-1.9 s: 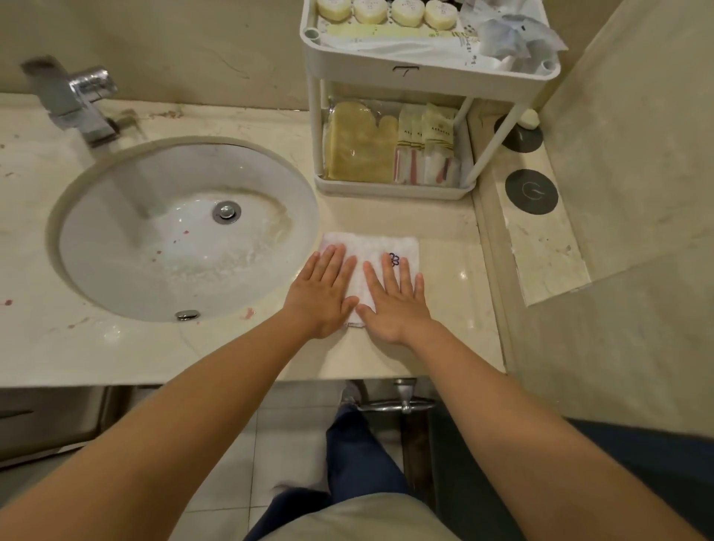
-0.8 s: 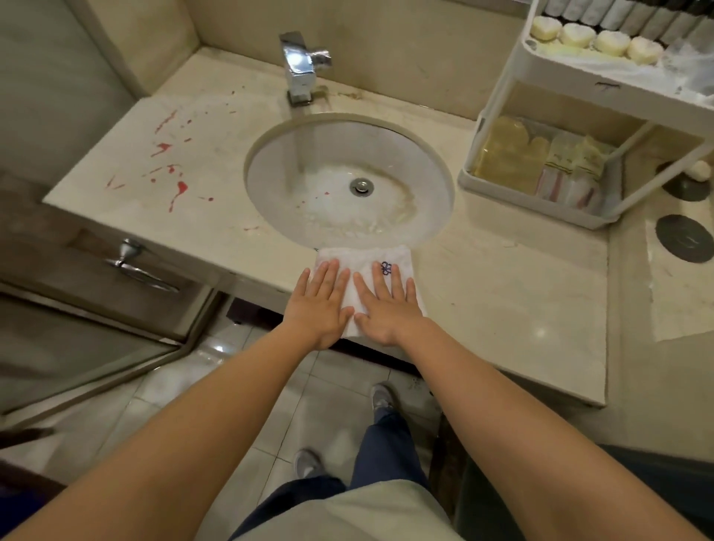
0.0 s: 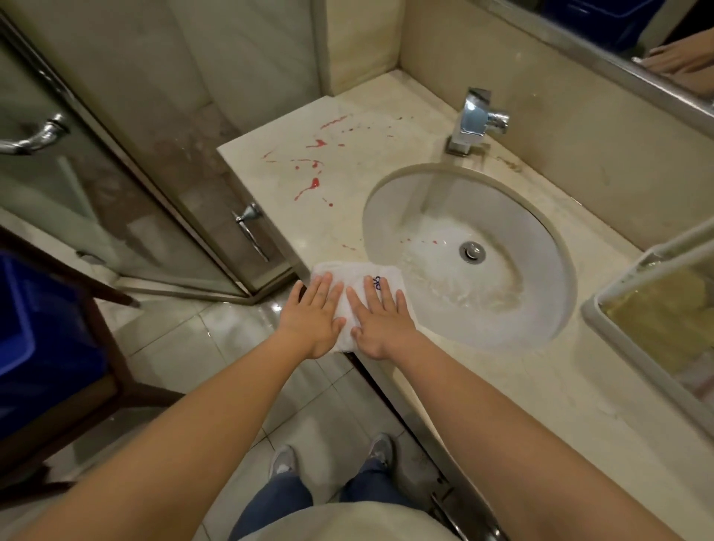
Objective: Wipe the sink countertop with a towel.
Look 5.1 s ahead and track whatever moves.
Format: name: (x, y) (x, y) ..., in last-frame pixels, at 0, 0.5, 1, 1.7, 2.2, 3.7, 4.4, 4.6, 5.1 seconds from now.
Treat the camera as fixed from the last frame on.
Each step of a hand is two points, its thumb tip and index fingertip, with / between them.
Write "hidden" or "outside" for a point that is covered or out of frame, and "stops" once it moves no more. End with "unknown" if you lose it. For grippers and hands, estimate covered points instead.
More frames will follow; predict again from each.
white folded towel with a blue flower emblem: (357, 302) (337, 268) (322, 224) (336, 194) (373, 155) (423, 109) (381, 108) (371, 111) (347, 118)
left hand: (343, 312)/(337, 278) (324, 275)/(317, 244) (309, 228)/(311, 199) (322, 193)/(334, 168) (360, 154)/(373, 133) (409, 106)/(426, 88) (366, 106)/(380, 89) (356, 109)/(370, 91) (331, 116)/(347, 97)
right hand: (353, 326)/(351, 286) (332, 289)/(331, 253) (312, 237)/(322, 209) (320, 203)/(338, 182) (357, 158)/(376, 144) (407, 109)/(427, 99) (364, 111)/(384, 98) (355, 112)/(375, 100) (330, 121)/(351, 108)

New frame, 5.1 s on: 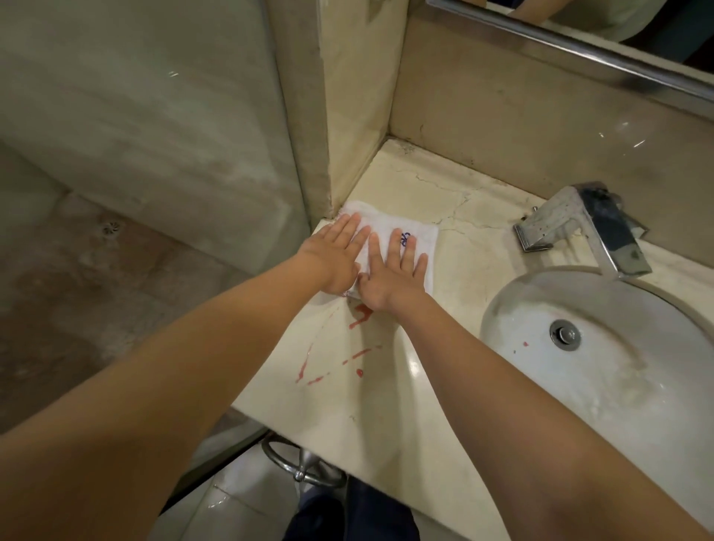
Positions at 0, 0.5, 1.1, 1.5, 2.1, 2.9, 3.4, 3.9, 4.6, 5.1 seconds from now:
white folded towel with a blue flower emblem: (380, 253) (355, 293) (342, 363) (334, 409) (331, 389) (333, 291) (336, 389) (394, 472) outside outside
left hand: (358, 260)/(363, 221) (333, 302)/(336, 260) (318, 370)/(321, 322) (309, 417)/(312, 365) (312, 394)/(310, 346) (315, 301)/(302, 261) (318, 399)/(305, 351) (372, 475)/(366, 417) outside/(514, 480) outside
right hand: (361, 269)/(376, 234) (333, 313)/(351, 270) (323, 385)/(337, 335) (315, 435)/(329, 377) (317, 413)/(323, 360) (323, 315)/(319, 271) (329, 412)/(323, 360) (386, 497)/(386, 439) outside/(526, 507) outside

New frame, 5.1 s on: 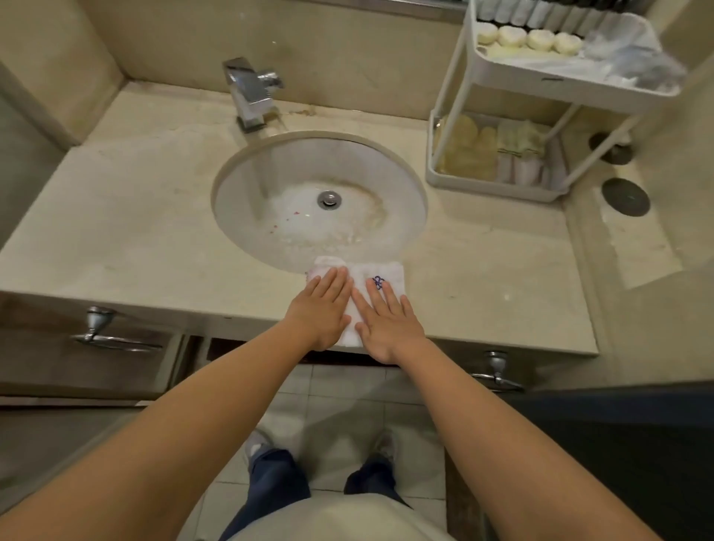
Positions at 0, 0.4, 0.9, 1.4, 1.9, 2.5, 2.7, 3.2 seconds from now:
white folded towel with a blue flower emblem: (357, 300) (436, 303) (513, 306) (525, 296) (533, 270) (535, 267) (539, 267) (561, 272)
left hand: (351, 311)/(349, 273) (430, 312)/(430, 276) (508, 313)/(510, 279) (522, 303)/(524, 270) (535, 279)/(530, 246) (533, 278)/(532, 245) (526, 286)/(529, 257) (513, 284)/(508, 266)
right hand: (359, 320)/(356, 286) (440, 321)/(436, 288) (518, 325)/(516, 292) (526, 315)/(529, 280) (536, 283)/(536, 254) (544, 293)/(537, 254) (543, 298)/(537, 264) (540, 290)/(536, 268)

